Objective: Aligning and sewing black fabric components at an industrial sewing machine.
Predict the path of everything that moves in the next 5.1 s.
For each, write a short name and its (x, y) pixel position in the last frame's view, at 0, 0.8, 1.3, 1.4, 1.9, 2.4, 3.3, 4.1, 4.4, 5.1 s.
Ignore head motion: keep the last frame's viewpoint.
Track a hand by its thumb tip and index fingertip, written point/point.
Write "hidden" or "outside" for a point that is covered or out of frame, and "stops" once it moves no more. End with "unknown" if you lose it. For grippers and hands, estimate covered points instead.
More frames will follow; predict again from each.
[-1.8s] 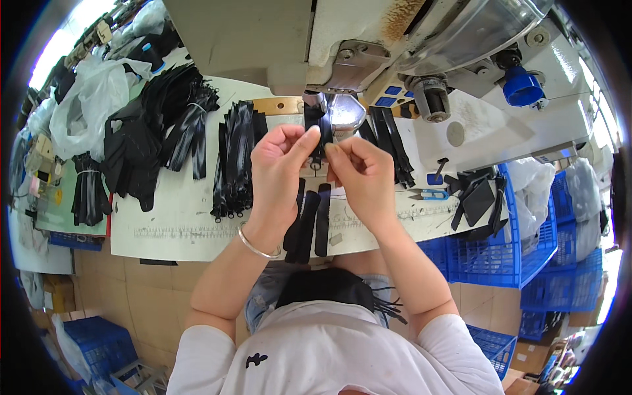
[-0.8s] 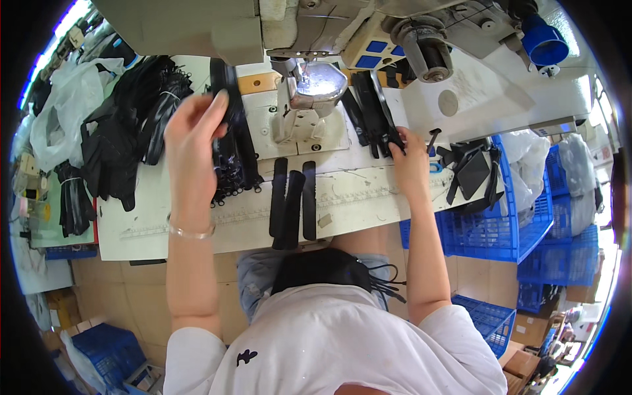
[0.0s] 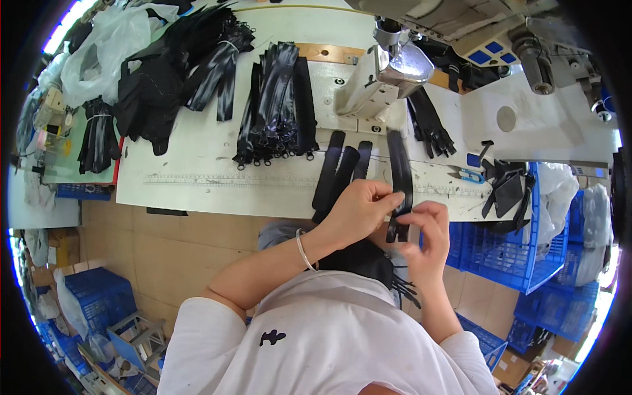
black zipper: (401, 183) (354, 174) (359, 170) (350, 159) (344, 139) (349, 132) (368, 108) (375, 113) (373, 108) (373, 100)
black fabric strip: (329, 168) (332, 179) (334, 186) (339, 183) hidden hidden hidden hidden hidden hidden
left hand: (400, 197)/(390, 213) (356, 203)/(338, 209) (336, 181)/(337, 182) (337, 176)/(342, 180) (355, 172)/(356, 184) (352, 127)/(352, 145) (370, 101)/(375, 110) (382, 87)/(383, 97) (379, 92)/(377, 104) (375, 138)/(376, 144)
right hand: (394, 234)/(406, 219) (375, 242)/(369, 236) (380, 203)/(376, 200) (369, 191)/(368, 188) (363, 186)/(356, 195) (369, 185)/(365, 190) (377, 191)/(376, 192) (377, 175)/(377, 177) (373, 165)/(372, 168) (380, 161)/(373, 169)

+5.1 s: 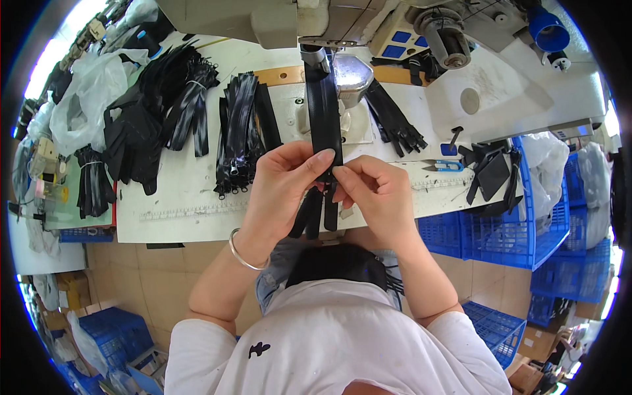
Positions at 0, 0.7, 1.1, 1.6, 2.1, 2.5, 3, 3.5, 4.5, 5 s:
black zipper: (323, 117) (324, 95) (324, 85) (312, 75) (242, 115) stops
black zipper: hidden hidden hidden hidden (400, 109) (396, 98) (395, 98) (376, 171) (322, 171) (293, 156)
left hand: (327, 152)/(332, 158) (320, 114)/(318, 119) (317, 69)/(315, 71) (312, 59)/(300, 58) (238, 137)/(234, 144) (349, 191)/(346, 187) (384, 198)/(386, 187) (385, 179)/(381, 196) (301, 204)/(298, 207) (310, 186)/(316, 189)
right hand: (339, 172)/(336, 180) (337, 138)/(340, 148) (337, 95)/(340, 108) (426, 140)/(421, 131) (411, 129)/(415, 119) (412, 112)/(413, 102) (411, 125)/(416, 106) (384, 232)/(380, 210) (351, 201)/(352, 200) (325, 201)/(329, 200)

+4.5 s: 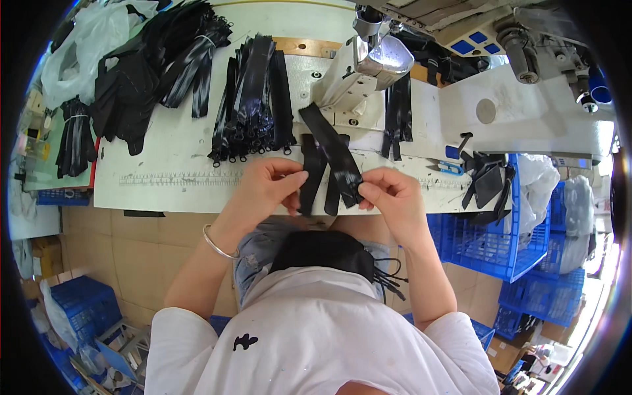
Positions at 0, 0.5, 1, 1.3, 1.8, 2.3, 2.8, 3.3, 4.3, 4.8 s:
black zipper: (333, 151) (307, 129) (316, 130) (330, 98) (346, 98) (356, 103) (356, 103) (354, 98) (359, 65) (350, 49)
left hand: (303, 183)/(299, 186) (322, 165)/(326, 168) (331, 155)/(330, 162) (337, 104)/(327, 125) (342, 85)/(341, 99) (365, 76)/(357, 92) (362, 73)/(351, 93) (348, 142)/(354, 137) (351, 72)/(345, 77) (349, 35)/(341, 33)
right hand: (359, 187)/(360, 186) (334, 183)/(337, 183) (340, 184)/(336, 193) (349, 177)/(343, 181) (353, 179)/(351, 184) (352, 173)/(352, 177) (354, 169)/(351, 173) (353, 162)/(352, 161) (366, 99)/(363, 111) (389, 131)/(379, 139)

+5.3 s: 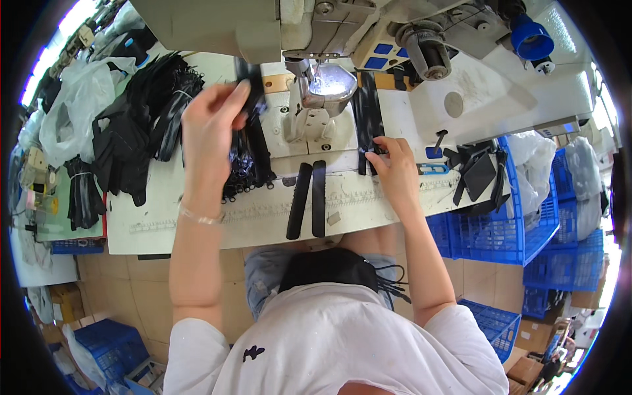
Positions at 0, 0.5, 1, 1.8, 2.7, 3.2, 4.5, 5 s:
black zipper: (250, 87) (224, 134) (224, 134) (224, 134) (224, 134) (224, 134) hidden hidden
black zipper: (371, 120) (402, 126) (333, 185) (290, 181) (280, 154) (283, 149) (309, 144) (310, 138)
left hand: (246, 86)/(246, 92) (264, 173)/(262, 173) (336, 205)/(323, 214) (293, 214)/(302, 212) (302, 188)/(299, 204) (303, 183)/(304, 195) (310, 99)/(316, 114) (313, 106)/(310, 126)
right hand: (372, 155)/(378, 143) (389, 144)/(392, 145) (352, 255)/(344, 249) (316, 215)/(319, 215) (311, 201)/(313, 210) (317, 198)/(317, 204) (329, 196)/(329, 196) (328, 186)/(328, 186)

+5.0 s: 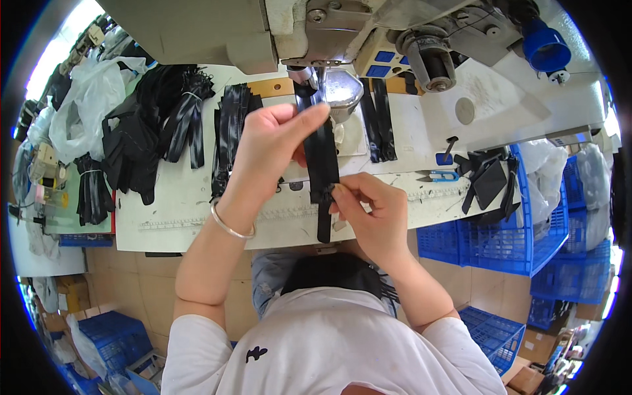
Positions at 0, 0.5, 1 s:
black zipper: (319, 143) (317, 133) (315, 124)
left hand: (323, 111)/(319, 131) (317, 165)/(322, 170) (314, 146)/(312, 151)
right hand: (335, 192)/(335, 192) (331, 189)/(332, 194) (329, 169)/(333, 181)

